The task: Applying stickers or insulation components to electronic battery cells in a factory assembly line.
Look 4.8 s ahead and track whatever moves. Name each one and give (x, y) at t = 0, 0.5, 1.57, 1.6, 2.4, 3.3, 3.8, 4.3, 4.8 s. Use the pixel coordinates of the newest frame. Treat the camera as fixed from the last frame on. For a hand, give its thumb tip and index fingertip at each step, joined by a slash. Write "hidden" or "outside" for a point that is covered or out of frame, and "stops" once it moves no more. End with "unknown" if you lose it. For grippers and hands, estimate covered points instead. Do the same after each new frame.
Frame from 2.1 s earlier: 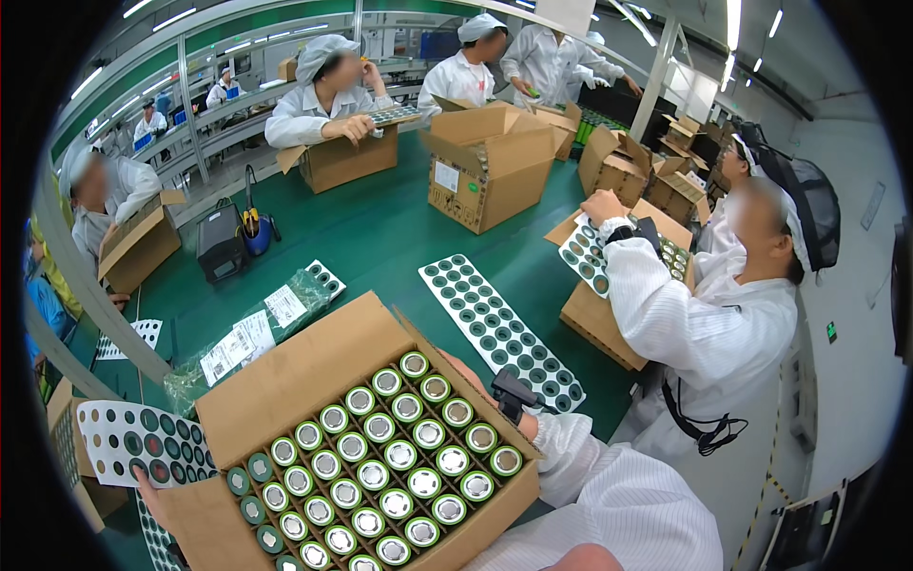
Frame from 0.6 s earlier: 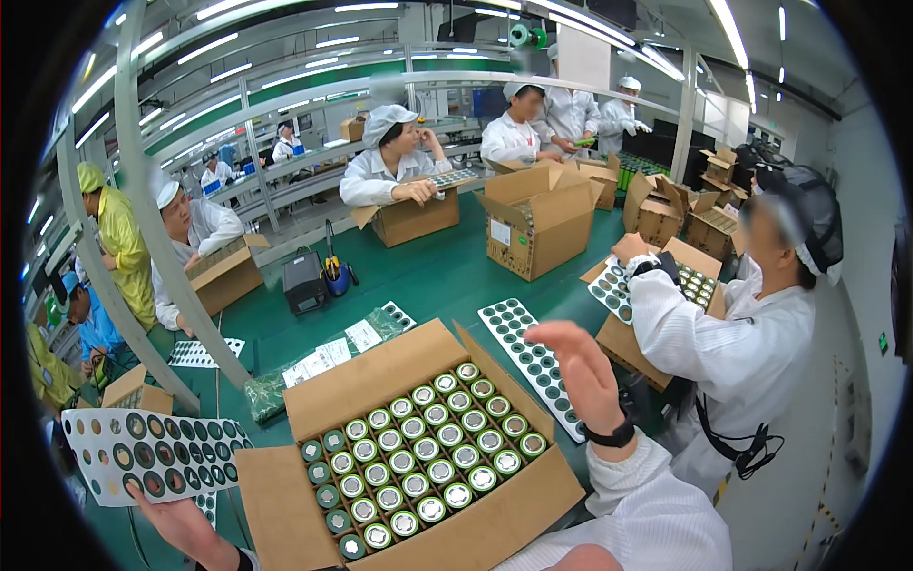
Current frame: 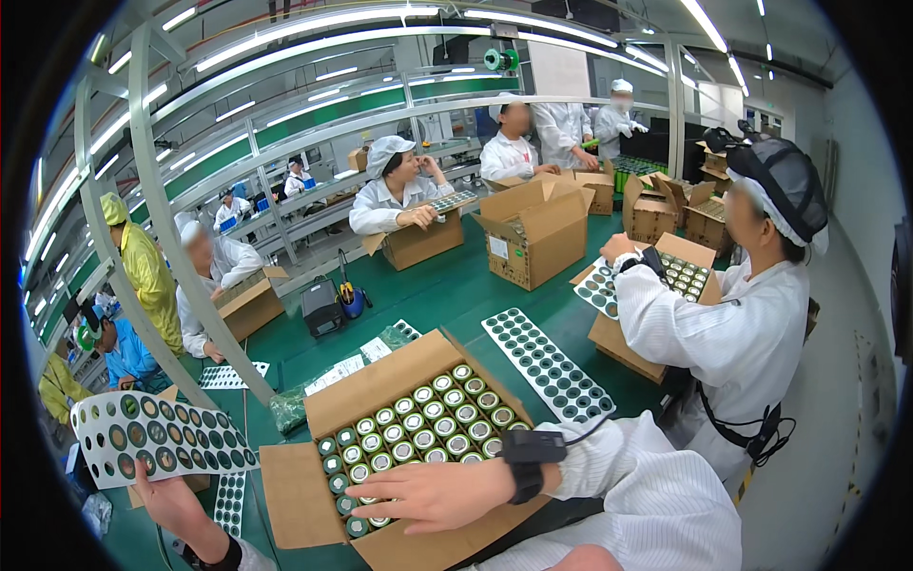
white sheet of green ring stickers: (160, 435) (198, 385) (250, 388) (246, 394) (254, 397) (264, 390) stops
cardboard box of green battery cells: (417, 450) (417, 450) (417, 450) (417, 450) (433, 461) stops
left hand: (136, 462)/(129, 446) (148, 419)/(143, 400) (220, 415)/(205, 397) (218, 421)/(203, 405) (215, 443)/(205, 425) (221, 431)/(209, 414) stops
right hand: (409, 527)/(364, 505) (397, 539)/(352, 528) (443, 482)/(415, 463) (457, 465)/(434, 443) (473, 366)/(461, 359) unknown

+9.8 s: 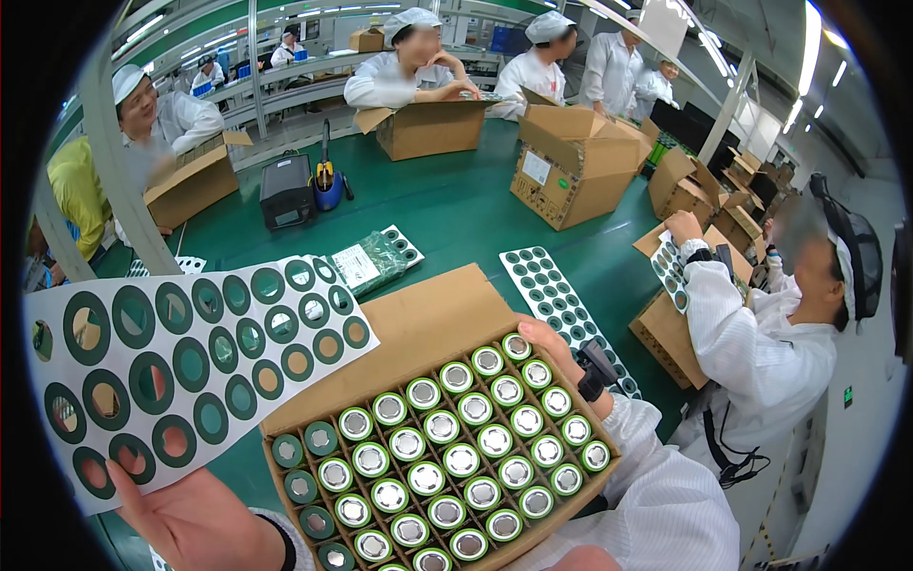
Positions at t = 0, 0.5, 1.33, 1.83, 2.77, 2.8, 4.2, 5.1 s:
white sheet of green ring stickers: (183, 364) (185, 365) (108, 398) (86, 420) (108, 394) (100, 404) (202, 295) (204, 286)
cardboard box of green battery cells: (435, 450) (439, 447) (422, 471) stops
left hand: (112, 476)/(88, 432) (112, 476)/(87, 430) (97, 488)/(72, 449) unknown
right hand: (522, 324)/(485, 323) (524, 324)/(484, 323) (597, 488)/(564, 415) (491, 565)/(396, 559) outside outside outside (310, 447)/(294, 419)

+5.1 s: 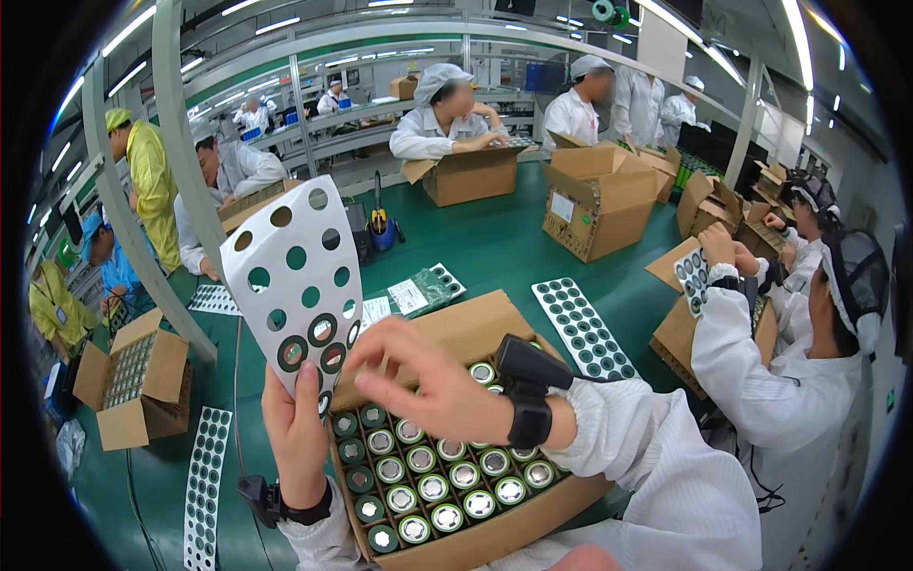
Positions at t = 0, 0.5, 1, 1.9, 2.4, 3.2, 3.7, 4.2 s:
white sheet of green ring stickers: (300, 293) (321, 294) (311, 294) (319, 288) (318, 288) (325, 285) (330, 281) (375, 269)
left hand: (305, 365)/(306, 340) (327, 385)/(327, 352) (327, 394)/(323, 364) (345, 398)/(337, 372) (348, 398)/(343, 379) (350, 397)/(346, 375) (351, 394)/(353, 367) (357, 412)/(351, 361)
right hand: (365, 398)/(357, 379) (378, 346)/(390, 280) (373, 353)/(357, 337) (380, 339)/(365, 332) (382, 339)/(364, 331) (383, 335)/(364, 330) (387, 333)/(367, 324) (393, 317)/(376, 311)

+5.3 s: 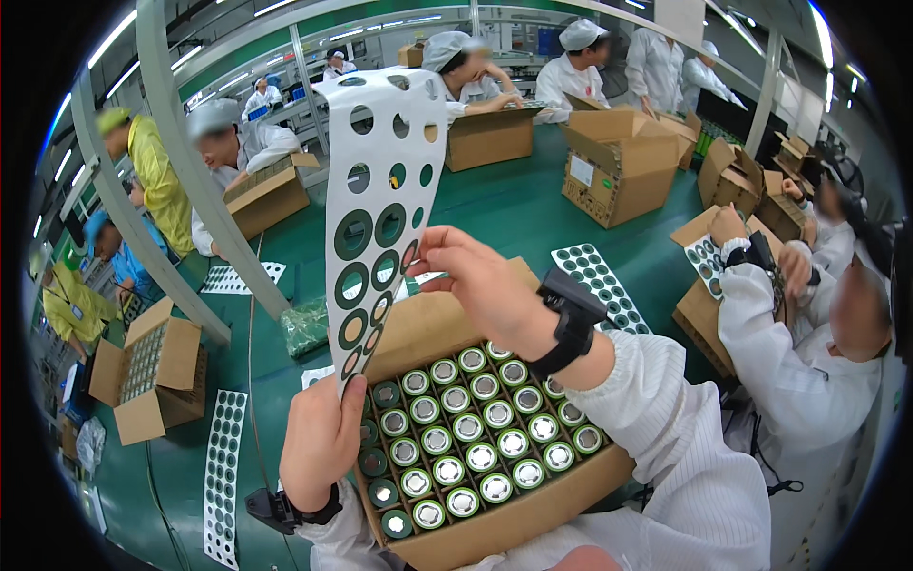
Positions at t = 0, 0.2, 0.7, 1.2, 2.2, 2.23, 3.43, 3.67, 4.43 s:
white sheet of green ring stickers: (378, 221) (348, 219) (282, 229) (265, 239) (257, 315) (261, 314) (288, 299) (286, 293) (266, 269)
cardboard box of green battery cells: (478, 425) (478, 425) (489, 410) (462, 425) (469, 423) (475, 422) (484, 421) stops
left hand: (361, 382)/(362, 381) (352, 373)/(356, 372) (330, 361)/(333, 349) (296, 357)/(305, 353) (283, 366)/(273, 356) (284, 366)/(275, 355) (324, 342)/(329, 329) (328, 337)/(333, 327) (274, 295)/(286, 275)
right hand: (436, 246)/(414, 239) (543, 214)/(516, 186) (672, 383)/(640, 355) (617, 467)/(618, 438) (628, 482)/(627, 465) (631, 477)/(628, 457) (614, 494)/(603, 492) (586, 502)/(573, 495) (535, 511)/(510, 487)

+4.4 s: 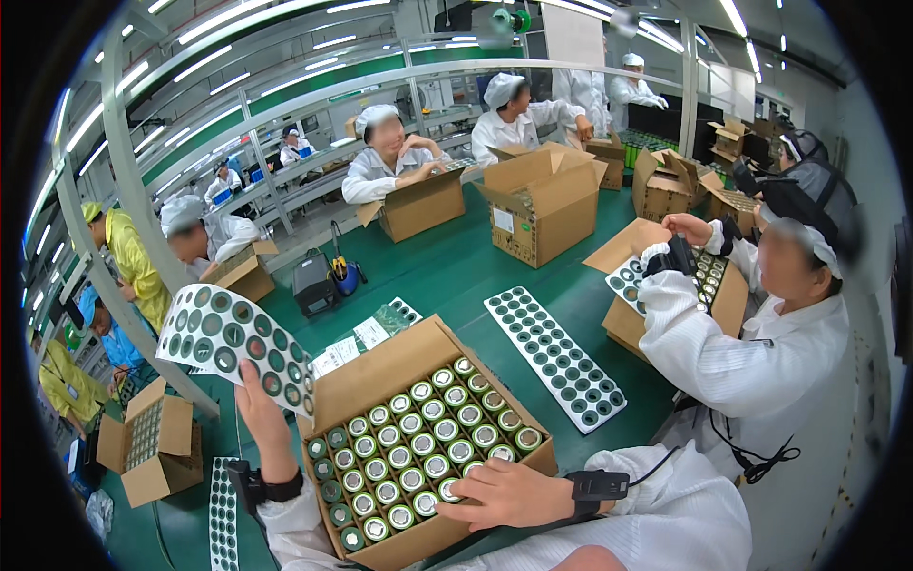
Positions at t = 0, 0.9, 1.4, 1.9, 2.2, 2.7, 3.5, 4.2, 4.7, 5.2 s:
white sheet of green ring stickers: (235, 343) (253, 382) (227, 389) (239, 385) (241, 382) (233, 382) (230, 380) (231, 381) (234, 380) (220, 383)
cardboard box of green battery cells: (421, 450) (423, 444) (446, 427) (466, 417) stops
left hand: (243, 361)/(251, 347) (254, 415)/(234, 399) (224, 406)/(198, 396) (238, 396)/(207, 389) (231, 395)/(205, 383) (230, 394)/(202, 385) (219, 394)/(201, 378) (218, 395)/(201, 380) (224, 393)/(204, 378) (203, 399)/(191, 382)
right hand: (480, 526)/(444, 503) (530, 461)/(566, 410) (538, 466)/(522, 447) (534, 481)/(525, 450) (528, 496)/(522, 463) (536, 482)/(531, 458) (537, 479)/(528, 462) (541, 472)/(534, 451) (543, 480)/(541, 442) (548, 477)/(543, 443)

